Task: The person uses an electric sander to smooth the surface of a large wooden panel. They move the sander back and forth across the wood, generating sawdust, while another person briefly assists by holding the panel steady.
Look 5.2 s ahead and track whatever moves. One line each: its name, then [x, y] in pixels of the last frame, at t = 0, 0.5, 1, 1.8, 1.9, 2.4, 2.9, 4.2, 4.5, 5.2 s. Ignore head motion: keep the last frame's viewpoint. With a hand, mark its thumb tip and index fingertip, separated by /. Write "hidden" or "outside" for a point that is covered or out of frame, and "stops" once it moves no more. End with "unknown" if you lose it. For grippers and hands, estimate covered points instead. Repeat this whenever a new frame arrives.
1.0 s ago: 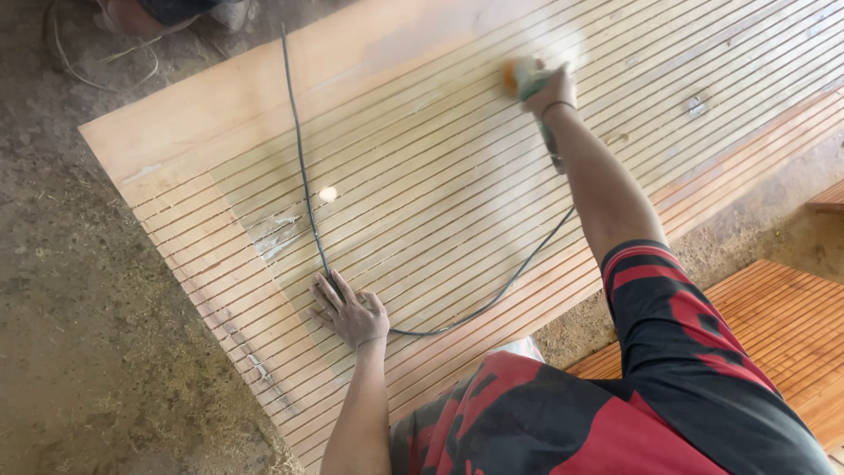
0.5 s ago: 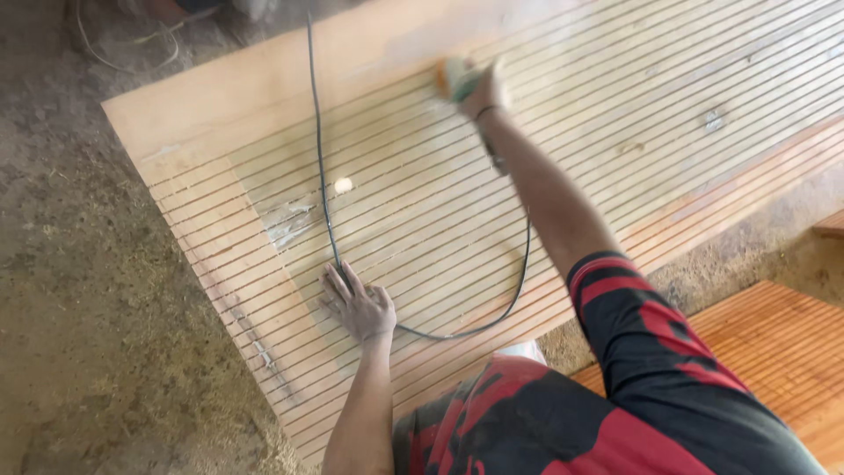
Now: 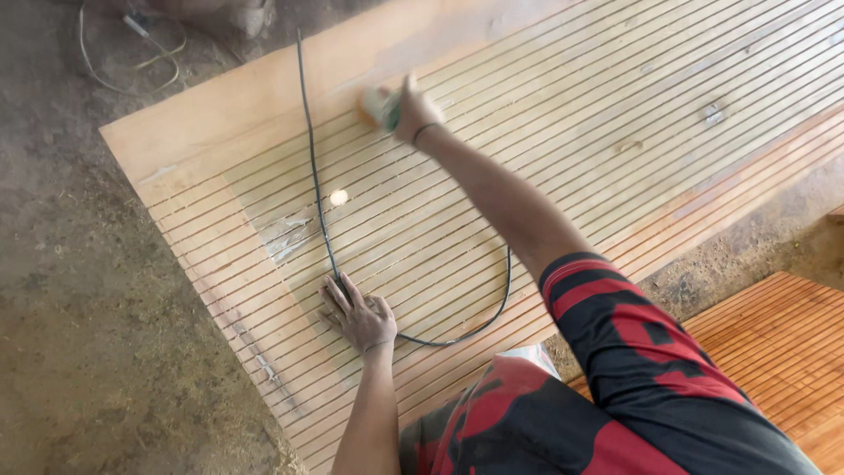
green electric sander with orange disc: [388, 112] [519, 56] [406, 107] [561, 112] [570, 107] [406, 173] [517, 156] [509, 163] [562, 137] [572, 113]
black power cord: [339, 281] [339, 281] [339, 279] [339, 280] [337, 277] [336, 277] [338, 276] [339, 281] [337, 277] [402, 186]
left hand: [372, 295]/[339, 273] [373, 295]/[340, 273] [372, 296]/[339, 274] [373, 296]/[339, 272] [372, 295]/[337, 271] [376, 295]/[339, 271] [372, 294]/[338, 271] [375, 295]/[339, 272] [374, 294]/[337, 271] [429, 207]/[402, 181]
right hand: [391, 119]/[409, 71] [553, 25]/[519, 18] [412, 119]/[426, 84] [591, 87]/[573, 90] [606, 90]/[577, 86] [419, 183]/[437, 143] [510, 163]/[539, 139] [509, 177]/[538, 144] [550, 138]/[581, 128] [574, 129]/[604, 96]

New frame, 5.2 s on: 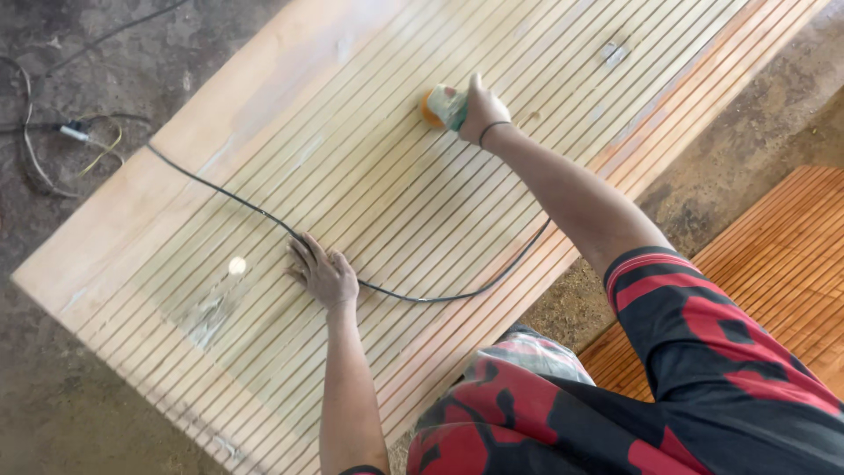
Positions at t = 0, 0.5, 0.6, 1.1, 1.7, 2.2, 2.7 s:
green electric sander with orange disc: [451, 110] [544, 36] [546, 32] [563, 2] [426, 148] [503, 15] outside
black power cord: [301, 240] [323, 202] [325, 203] [323, 199] [327, 207] [323, 199] [321, 199]
left hand: [335, 251]/[301, 235] [361, 211]/[320, 200] stops
right hand: [458, 126]/[477, 81] [540, 56]/[573, 15] [543, 43]/[578, 6] [548, 11]/outside [442, 149]/[434, 111] [498, 27]/outside outside

